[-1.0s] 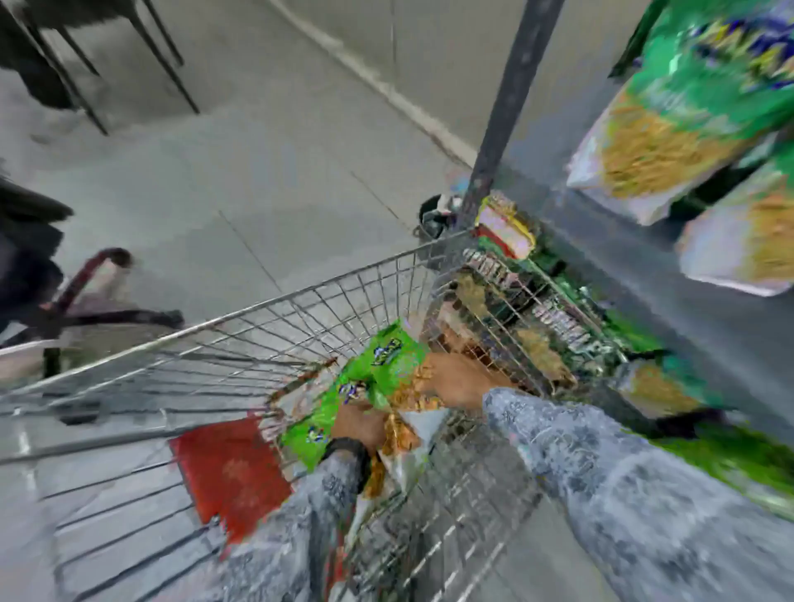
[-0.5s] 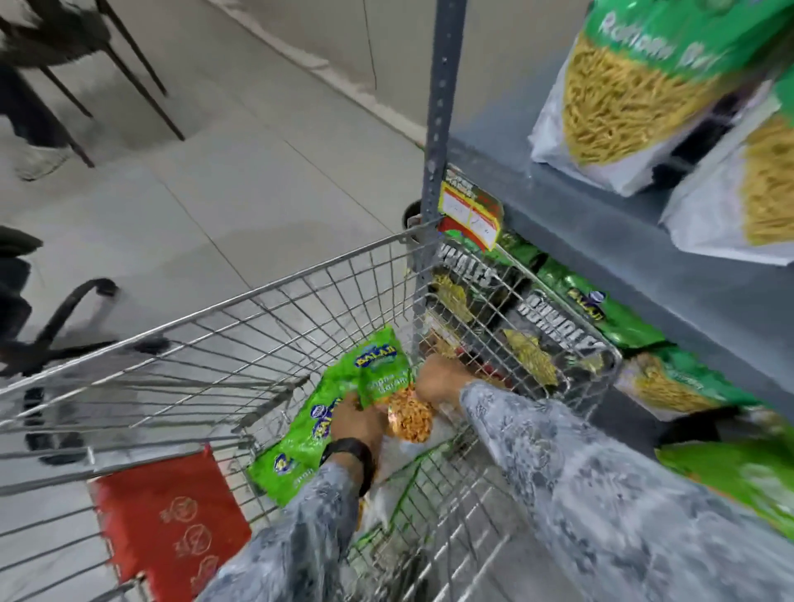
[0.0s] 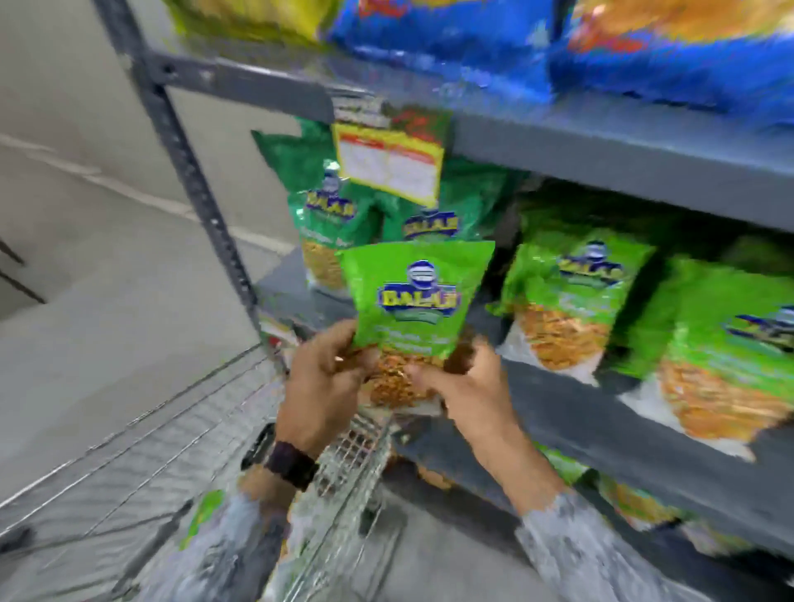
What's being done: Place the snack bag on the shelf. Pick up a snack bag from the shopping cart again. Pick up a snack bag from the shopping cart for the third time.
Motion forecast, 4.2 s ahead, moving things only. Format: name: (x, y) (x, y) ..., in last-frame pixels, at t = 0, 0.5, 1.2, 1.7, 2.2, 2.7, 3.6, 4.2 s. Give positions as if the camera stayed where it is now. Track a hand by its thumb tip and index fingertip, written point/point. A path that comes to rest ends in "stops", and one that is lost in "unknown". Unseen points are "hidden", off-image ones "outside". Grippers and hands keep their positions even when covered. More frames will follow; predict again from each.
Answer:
green Balaji Chana Jor Garam snack bag: (409, 323) (556, 331) (534, 327) stops
green Balaji Chana Jor Garam snack bag: (206, 540) (206, 540) (206, 540) (237, 545) (257, 396) (785, 436) (720, 387) (720, 387)
green Balaji Chana Jor Garam snack bag: outside outside outside outside outside outside outside (219, 590)
left hand: (379, 361)/(391, 341) (497, 337)/(496, 327) (207, 476)/(203, 465) (246, 568)/(242, 584) (232, 442)/(234, 435) (735, 455)/(708, 441) (299, 436)/(289, 390) outside
right hand: (404, 371)/(430, 342) (528, 378)/(570, 362) (274, 467)/(275, 438) (254, 531)/(266, 516) (275, 432)/(288, 417) outside (361, 455)/(341, 394) (236, 569)/(244, 566)

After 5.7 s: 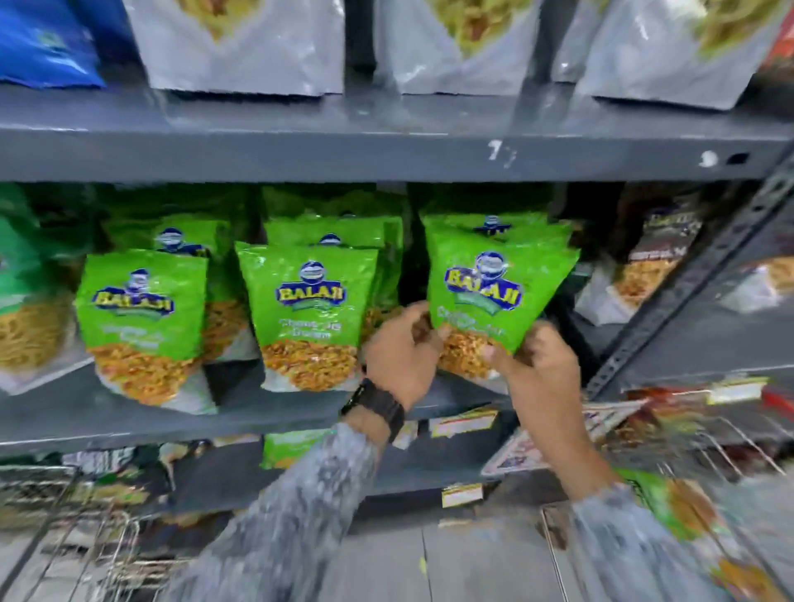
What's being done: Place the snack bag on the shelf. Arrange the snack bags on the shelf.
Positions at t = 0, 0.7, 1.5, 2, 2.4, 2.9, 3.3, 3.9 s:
green Balaji Chana Jor Garam snack bag: (309, 318) (309, 318) (309, 318) (309, 318) (311, 317) (325, 311) (335, 309) (338, 314)
green Balaji Chana Jor Garam snack bag: (486, 304) (490, 320) (495, 321) (504, 316) stops
left hand: (447, 328)/(443, 315) (492, 367)/(459, 352) (491, 396)/(457, 346) (466, 390)/(438, 352) (275, 270)/(245, 259) (305, 345)/(251, 301) (303, 392)/(289, 373) (90, 253)/(108, 273)
right hand: (484, 352)/(498, 331) (517, 355)/(515, 357) (542, 308)/(549, 289) (568, 280)/(586, 269) (327, 392)/(350, 375) (363, 338)/(378, 313) (370, 255)/(372, 261) (146, 424)/(192, 399)

